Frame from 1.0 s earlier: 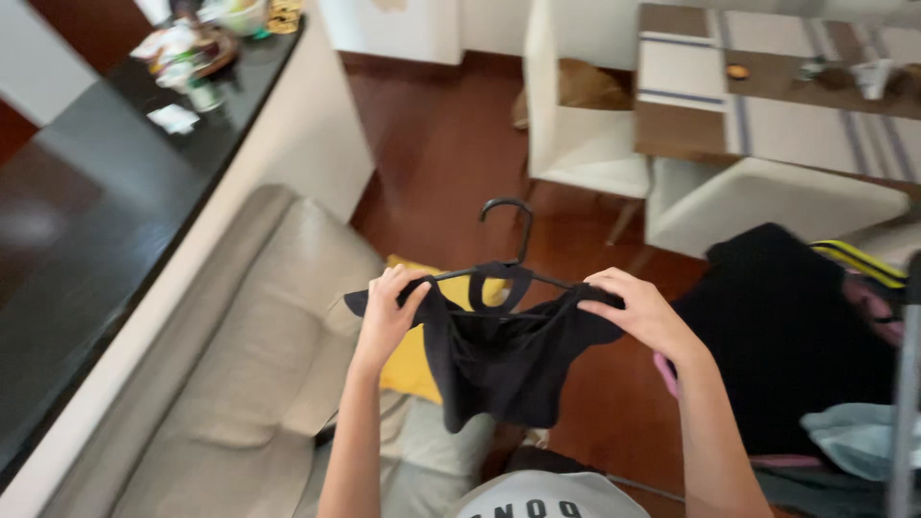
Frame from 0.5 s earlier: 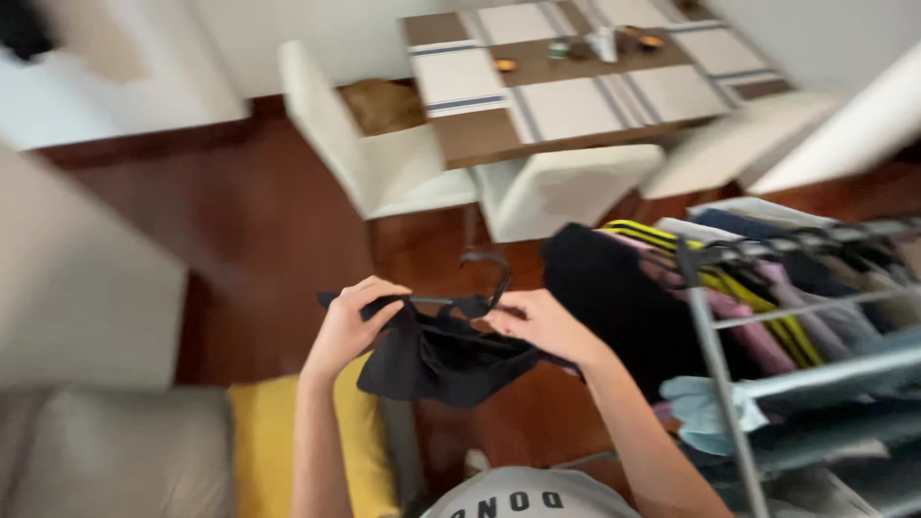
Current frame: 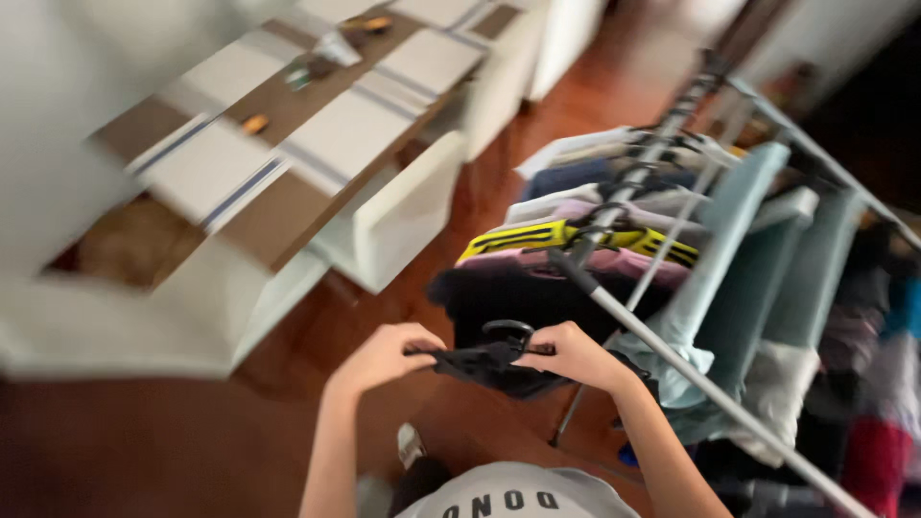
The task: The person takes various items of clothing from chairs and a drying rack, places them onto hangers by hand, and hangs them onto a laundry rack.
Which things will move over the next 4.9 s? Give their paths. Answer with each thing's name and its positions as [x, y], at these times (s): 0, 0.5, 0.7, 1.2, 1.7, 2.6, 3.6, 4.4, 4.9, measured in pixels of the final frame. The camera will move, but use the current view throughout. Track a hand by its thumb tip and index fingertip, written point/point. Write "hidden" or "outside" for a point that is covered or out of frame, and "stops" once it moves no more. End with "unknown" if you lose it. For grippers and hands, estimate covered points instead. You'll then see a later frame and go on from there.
black halter top: [492, 368] [530, 372] [565, 404] [539, 450] [388, 401] [443, 415] [477, 334] [458, 329] [463, 325]
black plastic hanger: [497, 350] [548, 360] [592, 385] [568, 460] [464, 402] outside [444, 502] [474, 454] [476, 332]
left hand: [437, 363]/[445, 347] [495, 353]/[510, 350] [515, 344]/[534, 342] [504, 325]/[543, 321] [440, 391]/[484, 406] [469, 404]/[488, 422] [546, 331]/[555, 328] [529, 321]/[538, 316] [506, 324]/[526, 318]
right hand: [516, 358]/[537, 368] [569, 384]/[570, 388] [603, 412]/[602, 417] [555, 485]/[545, 488] [465, 431]/[447, 440] outside outside [457, 491]/[469, 494] [475, 342]/[492, 335]

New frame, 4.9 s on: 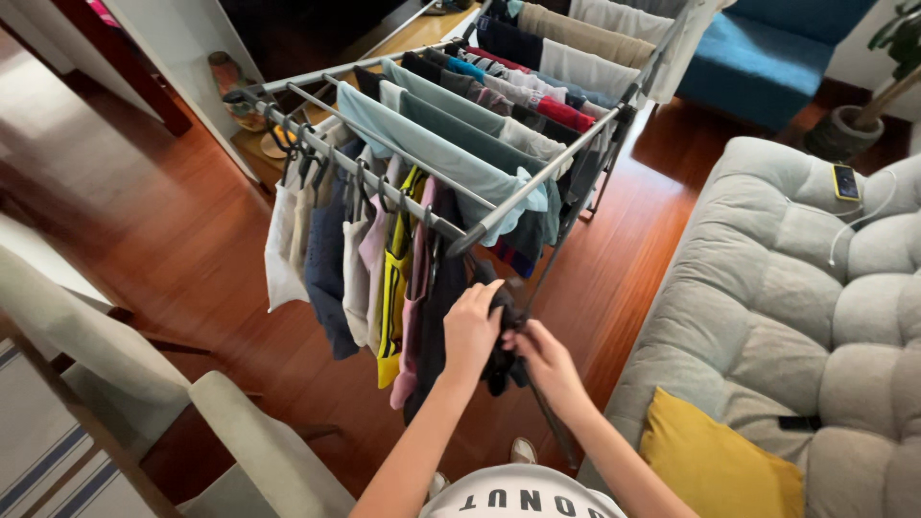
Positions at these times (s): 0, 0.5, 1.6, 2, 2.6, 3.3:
black halter top: [504, 345] [470, 350] [459, 336] [453, 334] [450, 340] [457, 342]
black plastic hanger: [518, 328] [458, 286] [448, 262] [444, 258] stops
left hand: [500, 306]/[501, 283] [441, 299]/[458, 272] [448, 272]/[447, 248] [437, 289]/[437, 261] [432, 297]/[436, 272] [427, 306]/[440, 285]
right hand: [516, 336]/[508, 321] [450, 309]/[455, 301] [450, 275]/[453, 268] [437, 279]/[447, 276] [440, 290]/[449, 278] [471, 297]/[461, 287]

